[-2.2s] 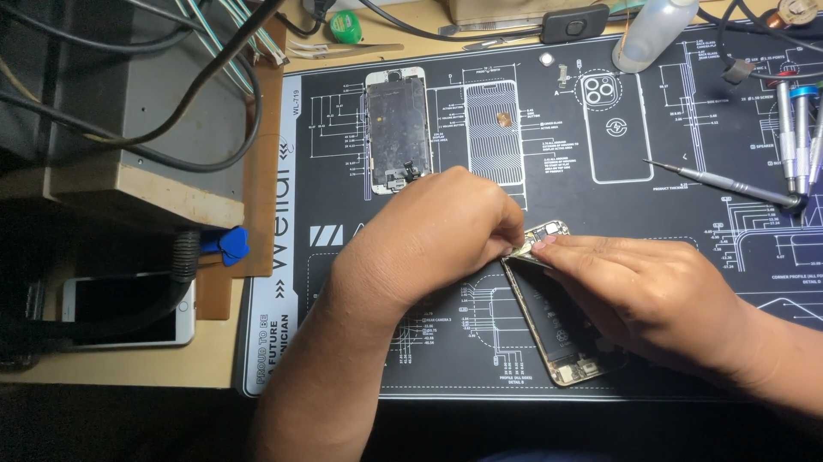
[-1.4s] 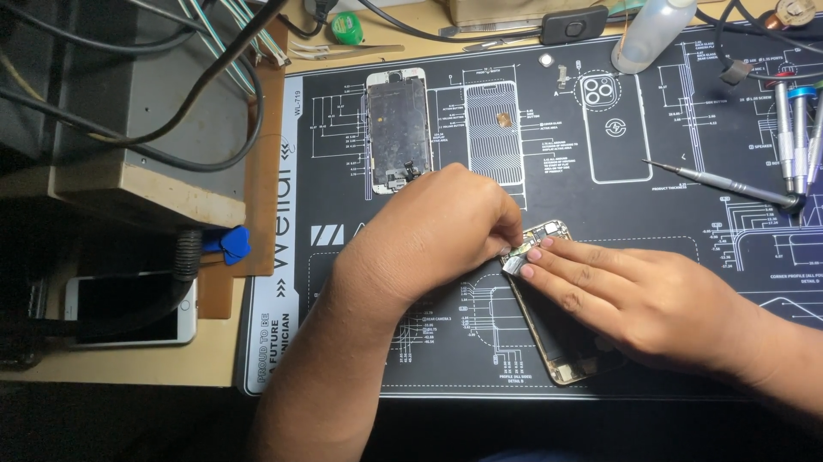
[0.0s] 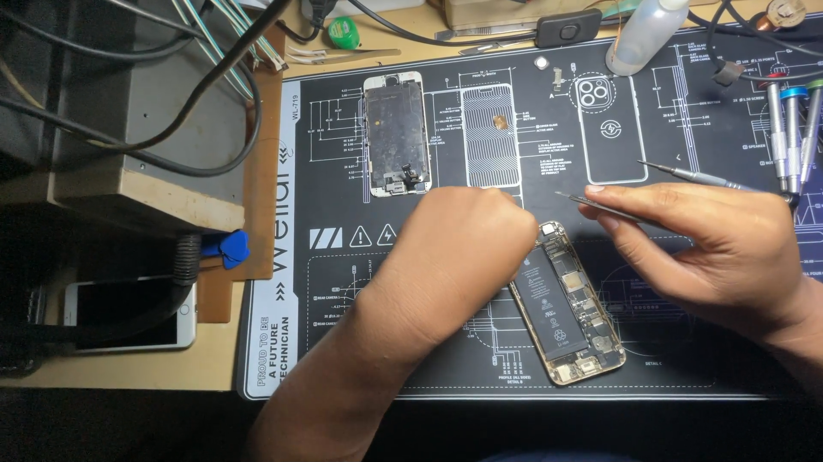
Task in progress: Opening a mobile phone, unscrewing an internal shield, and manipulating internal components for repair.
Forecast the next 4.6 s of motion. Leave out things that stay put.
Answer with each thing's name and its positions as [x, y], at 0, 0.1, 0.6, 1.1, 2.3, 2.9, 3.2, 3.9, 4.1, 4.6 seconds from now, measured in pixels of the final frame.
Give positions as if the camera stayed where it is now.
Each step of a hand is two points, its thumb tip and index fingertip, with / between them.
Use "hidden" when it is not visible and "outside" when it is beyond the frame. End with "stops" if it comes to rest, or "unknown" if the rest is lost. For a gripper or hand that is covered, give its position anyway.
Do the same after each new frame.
flat metal pry tool: [615, 212] [615, 211] [615, 210] [617, 206] [591, 228] [535, 265] stops
left hand: [492, 238]/[499, 254] [502, 237]/[508, 256] [511, 246]/[522, 258] [512, 251]/[493, 252] [506, 232]/[511, 244] [505, 247]/[500, 234] [508, 237]/[496, 237] [506, 232]/[488, 236] stops
right hand: [602, 220]/[593, 195] [603, 220]/[594, 195] [604, 219]/[591, 193] [605, 214]/[595, 189] [605, 242]/[584, 218] [587, 280]/[548, 263] [588, 268]/[547, 252] [582, 268]/[544, 255] stops

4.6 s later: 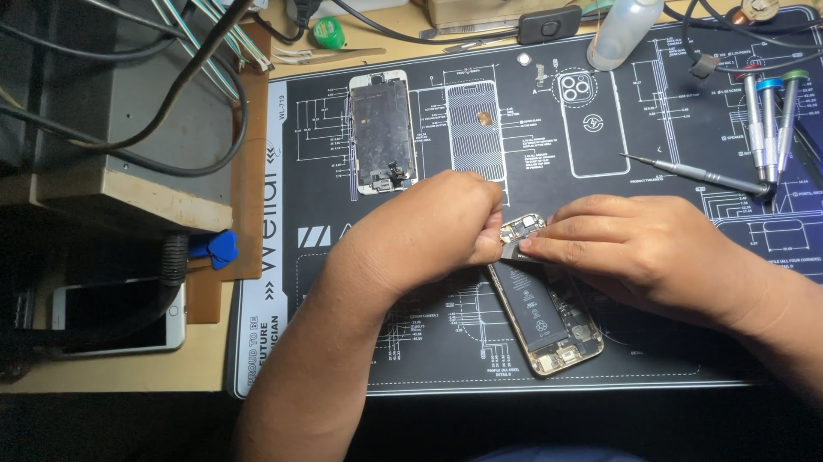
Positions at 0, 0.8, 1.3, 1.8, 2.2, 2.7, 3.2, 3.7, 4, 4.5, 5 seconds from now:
flat metal pry tool: [519, 255] [520, 253] [518, 254] [545, 235] [542, 235] [544, 233] [587, 208] [624, 226] [623, 227] [540, 243] [526, 235]
left hand: [486, 230]/[477, 232] [486, 233]/[481, 233] [482, 230]/[479, 232] [446, 191]/[448, 185] [342, 119]/[338, 122] [288, 96]/[280, 96] [344, 125]/[331, 139] [474, 237]/[473, 234] [487, 220]/[492, 220] [498, 220]/[494, 225] [495, 219]/[492, 230]
right hand: [562, 259]/[525, 247] [565, 259]/[527, 245] [564, 260]/[526, 246] [576, 253]/[548, 225] [577, 253]/[547, 226] [579, 253]/[548, 223] [613, 217]/[580, 199] [626, 246]/[596, 214] [615, 244]/[593, 217] [568, 251]/[548, 230] [575, 246]/[538, 223]

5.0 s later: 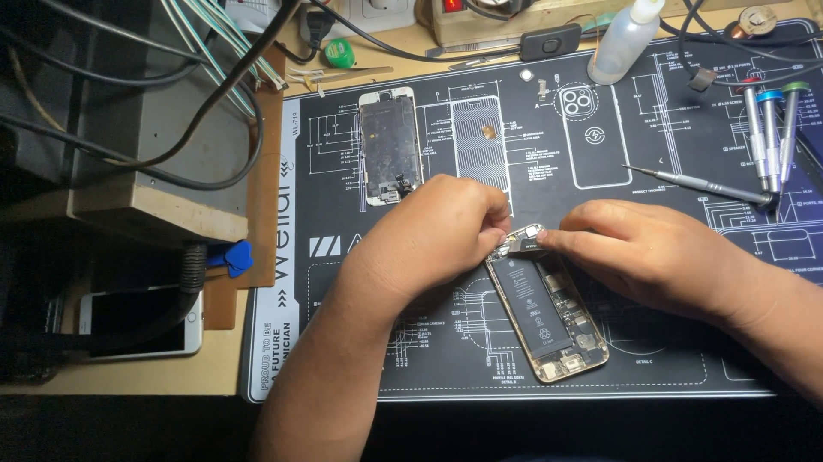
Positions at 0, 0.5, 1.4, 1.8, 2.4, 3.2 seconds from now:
flat metal pry tool: [530, 245] [531, 244] [541, 229] [542, 227] [542, 228] [559, 219]
left hand: [499, 229]/[497, 240] [494, 233]/[500, 240] [479, 204]/[476, 209] [473, 170]/[472, 170] [457, 154]/[457, 157] [469, 160]/[476, 160]
right hand: [578, 255]/[541, 234] [582, 252]/[548, 234] [573, 240]/[556, 220] [575, 234]/[558, 219] [576, 235]/[558, 218] [574, 224]/[573, 215]

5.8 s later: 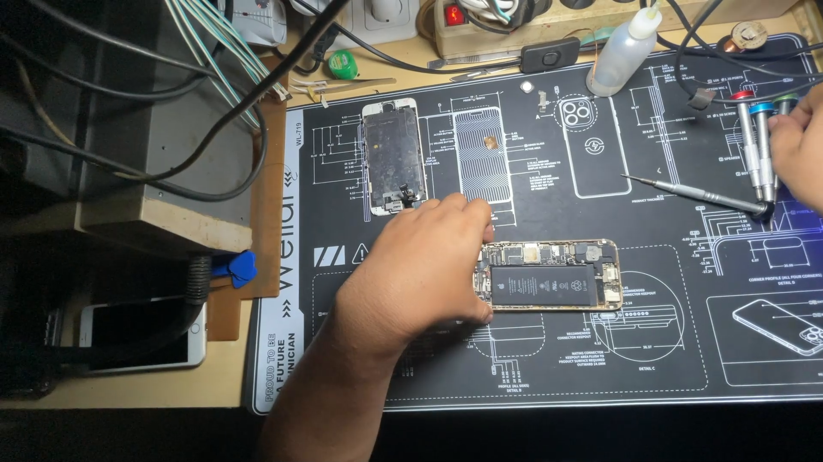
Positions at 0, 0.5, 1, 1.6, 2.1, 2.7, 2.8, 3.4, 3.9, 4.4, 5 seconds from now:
opened phone body with battery: [548, 276] [547, 267] [544, 267] [543, 263] [544, 264] [545, 265] [545, 265] [544, 264] [545, 264] [546, 263] [535, 259]
green-capped screwdriver: [784, 113] [756, 148] [594, 190] [623, 169] [603, 227] [586, 147] [580, 114] [580, 104] [662, 152] [635, 138] [636, 158]
left hand: [487, 321]/[483, 243] [484, 306]/[472, 243] [481, 317]/[478, 234] [481, 322]/[474, 238] [473, 319]/[472, 239] [469, 308]/[471, 238] [469, 308]/[471, 238] [469, 309]/[470, 238] [477, 318]/[472, 239] [488, 316]/[484, 235] [473, 304]/[471, 236]
right hand: [777, 115]/[801, 127] [737, 171]/[742, 180] [594, 225]/[591, 150] [654, 184]/[625, 167] [598, 253]/[633, 239] [577, 173]/[590, 163] [574, 141]/[581, 131] [572, 110]/[585, 118] [670, 124]/[640, 142] [609, 157]/[709, 48] [616, 171]/[683, 94]

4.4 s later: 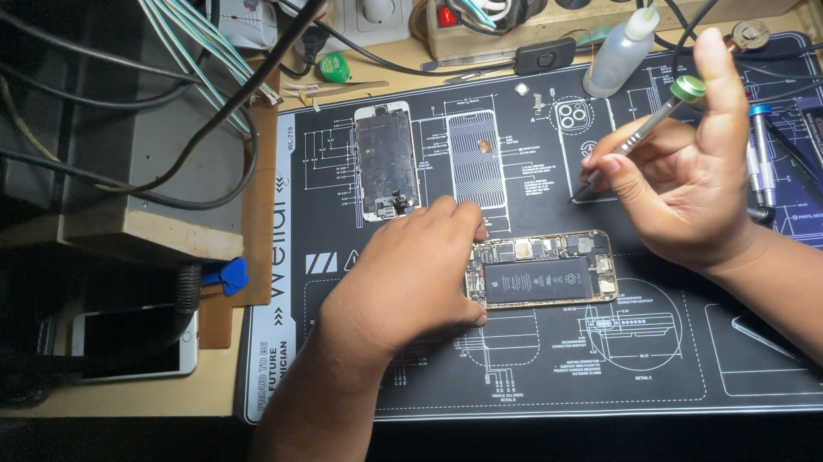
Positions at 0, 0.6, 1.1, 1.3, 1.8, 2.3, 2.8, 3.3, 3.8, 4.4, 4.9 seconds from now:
opened phone body with battery: [541, 269] [529, 266] [528, 266] [528, 266] [557, 278] [556, 282] [561, 279] [533, 270] [533, 270] [547, 275] [554, 277]
green-capped screwdriver: [633, 141] [632, 164] [641, 167] [645, 166] [593, 240] [561, 255] [591, 229] [602, 230] [595, 229] [597, 225] [587, 238]
left hand: [482, 323]/[478, 241] [467, 311]/[465, 241] [461, 313]/[463, 241] [461, 310]/[463, 240] [494, 315]/[490, 251] [487, 318]/[494, 250] [506, 337]/[499, 247] [477, 311]/[476, 245] [475, 310]/[472, 247] [489, 318]/[482, 257] [507, 315]/[499, 256]
right hand: [606, 161]/[709, 48] [613, 176]/[681, 97] [624, 170]/[705, 116] [629, 173]/[710, 130] [578, 255]/[637, 208] [553, 268]/[587, 240] [584, 242]/[625, 199] [599, 235]/[641, 192] [592, 233]/[624, 193] [593, 233]/[636, 192] [583, 248]/[625, 207]

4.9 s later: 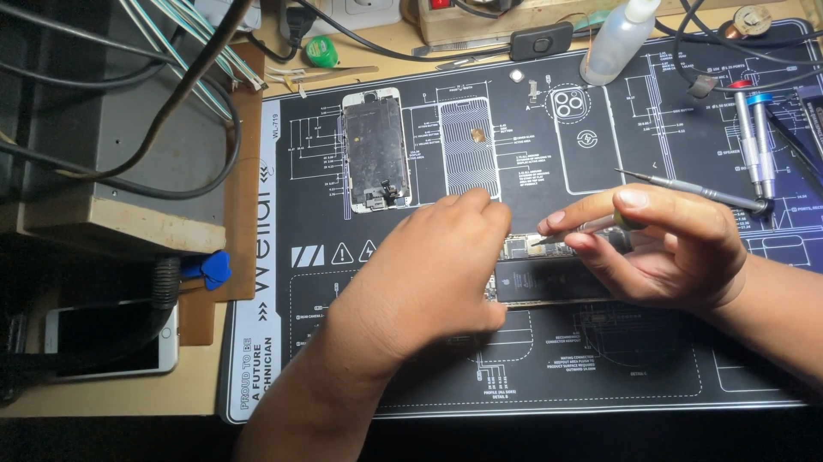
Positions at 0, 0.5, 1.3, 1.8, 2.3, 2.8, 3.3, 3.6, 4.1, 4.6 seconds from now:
opened phone body with battery: [547, 271] [549, 279] [539, 284] [531, 285] [536, 282] [525, 282] [527, 282] [524, 283] [532, 281] [539, 279]
green-capped screwdriver: [581, 230] [553, 251] [537, 258] [526, 264] [531, 257] [519, 265] [523, 263] [521, 262] [534, 253] [541, 250]
right hand: [576, 240]/[621, 196] [545, 269]/[578, 229] [535, 275]/[554, 239] [530, 278]/[540, 249] [534, 274]/[546, 240] [533, 280]/[532, 256] [535, 282]/[537, 257] [538, 276]/[538, 256] [544, 268]/[551, 238] [548, 264]/[564, 227]

